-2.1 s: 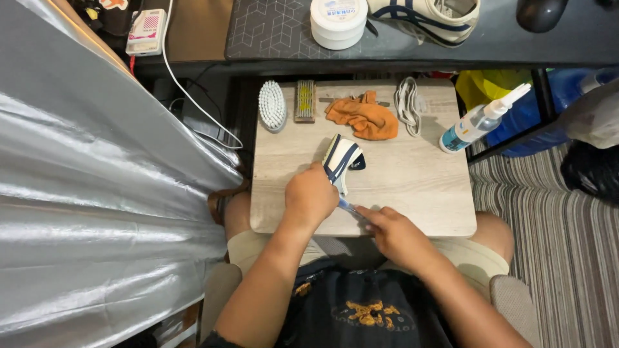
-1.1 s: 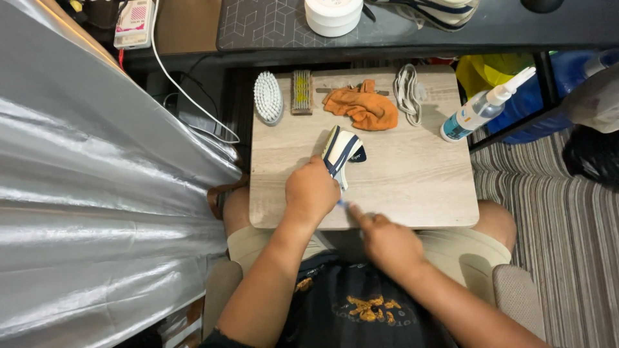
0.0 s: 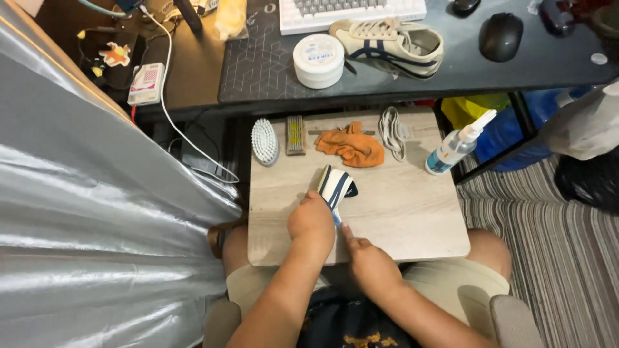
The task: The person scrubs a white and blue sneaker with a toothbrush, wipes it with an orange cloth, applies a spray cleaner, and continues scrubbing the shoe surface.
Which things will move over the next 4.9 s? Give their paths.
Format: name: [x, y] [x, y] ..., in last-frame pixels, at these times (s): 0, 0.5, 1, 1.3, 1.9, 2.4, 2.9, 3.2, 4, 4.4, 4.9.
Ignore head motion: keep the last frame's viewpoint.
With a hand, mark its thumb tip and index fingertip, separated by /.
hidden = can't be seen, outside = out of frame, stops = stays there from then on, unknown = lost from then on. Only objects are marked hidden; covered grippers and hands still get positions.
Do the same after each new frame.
blue toothbrush: [342, 229] [341, 226] [340, 224] [349, 243] [347, 241] [351, 240] [351, 246] [341, 224] [349, 244] [347, 236] [342, 225]
right hand: [361, 260]/[347, 223] [358, 257]/[343, 222] [359, 252]/[343, 221] [366, 272]/[354, 242] [358, 270]/[349, 237] [369, 274]/[356, 242] [373, 279]/[357, 246] [359, 251]/[343, 219] [370, 277]/[355, 244] [357, 272]/[351, 233] [362, 257]/[346, 222]

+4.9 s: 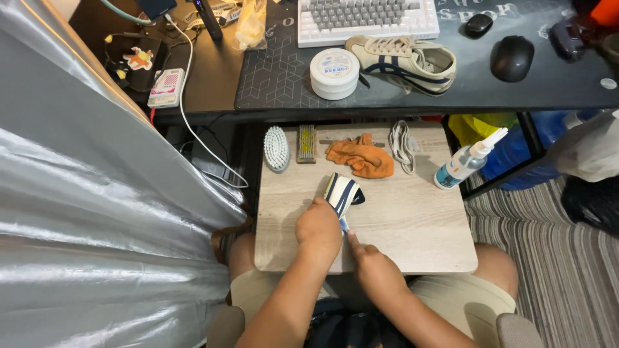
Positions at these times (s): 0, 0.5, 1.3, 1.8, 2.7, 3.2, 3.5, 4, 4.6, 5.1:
blue toothbrush: [349, 234] [348, 231] [358, 248] [352, 238] [350, 237] [355, 245] [351, 233] [348, 230] [348, 247] [363, 239]
right hand: [368, 267]/[353, 231] [366, 259]/[350, 228] [372, 283]/[363, 249] [359, 277]/[355, 237] [368, 269]/[352, 232] [367, 279]/[359, 243] [364, 265]/[353, 230] [362, 255]/[352, 227] [359, 272]/[349, 245] [378, 267]/[368, 240]

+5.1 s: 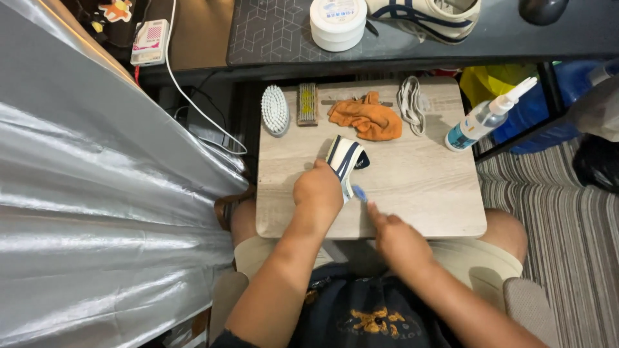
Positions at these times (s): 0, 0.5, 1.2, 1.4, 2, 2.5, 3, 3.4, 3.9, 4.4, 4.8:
blue toothbrush: [368, 205] [354, 198] [354, 205] [362, 215] [360, 211] [362, 213] [360, 207] [352, 195] [355, 200] [357, 208] [358, 208]
left hand: [325, 181]/[317, 172] [328, 183]/[320, 173] [325, 179]/[321, 171] [326, 182]/[320, 173] [329, 185]/[319, 170] [330, 185]/[317, 166] [332, 187]/[317, 164] [338, 184]/[317, 164] [331, 183]/[320, 169] [333, 189]/[317, 165] [329, 184]/[318, 167]
right hand: [383, 232]/[373, 205] [370, 226]/[357, 193] [361, 244]/[357, 200] [373, 249]/[366, 214] [373, 244]/[364, 212] [379, 244]/[365, 211] [373, 239]/[362, 203] [369, 221]/[353, 185] [367, 239]/[356, 196] [367, 241]/[360, 207] [370, 242]/[361, 207]

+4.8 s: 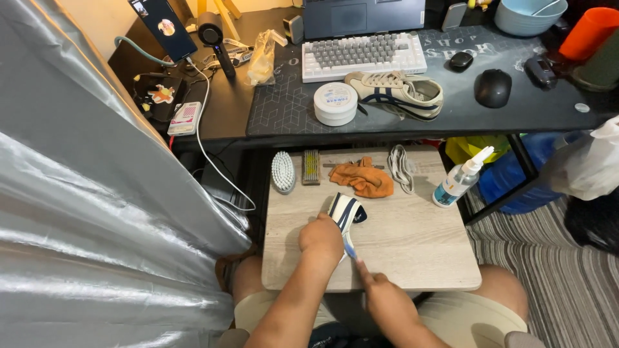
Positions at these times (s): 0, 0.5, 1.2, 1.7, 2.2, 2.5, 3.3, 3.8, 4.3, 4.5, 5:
blue toothbrush: [357, 261] [350, 252] [355, 261] [351, 251] [348, 249] [356, 265] [355, 258] [360, 273] [353, 254] [360, 270] [357, 264]
left hand: [329, 237]/[319, 221] [340, 244]/[319, 223] [331, 242]/[319, 223] [331, 237]/[320, 225] [333, 240]/[318, 223] [328, 241]/[318, 223] stops
right hand: [370, 295]/[360, 260] [368, 283]/[351, 248] [370, 296]/[357, 259] [369, 282]/[352, 248] [366, 277]/[349, 243] [373, 298]/[359, 264] [366, 294]/[358, 255] [371, 311]/[364, 272] [364, 294]/[355, 253] [373, 306]/[363, 271] [365, 303]/[361, 263]

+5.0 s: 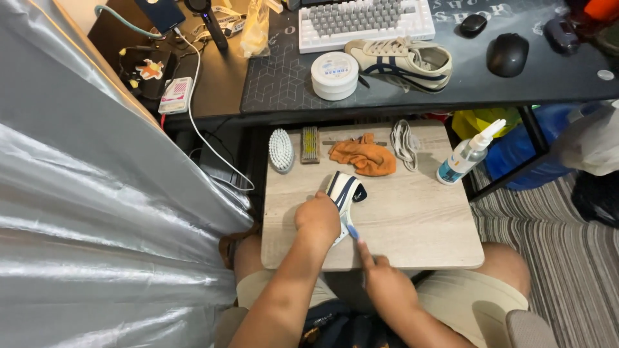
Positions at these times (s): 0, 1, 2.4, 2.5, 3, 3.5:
blue toothbrush: [359, 242] [348, 226] [360, 239] [361, 243] [357, 236] [362, 246]
right hand: [367, 280]/[363, 241] [363, 253]/[350, 220] [374, 252]/[373, 266] [377, 258]/[375, 269] [373, 250]/[367, 239] [383, 282]/[376, 259]

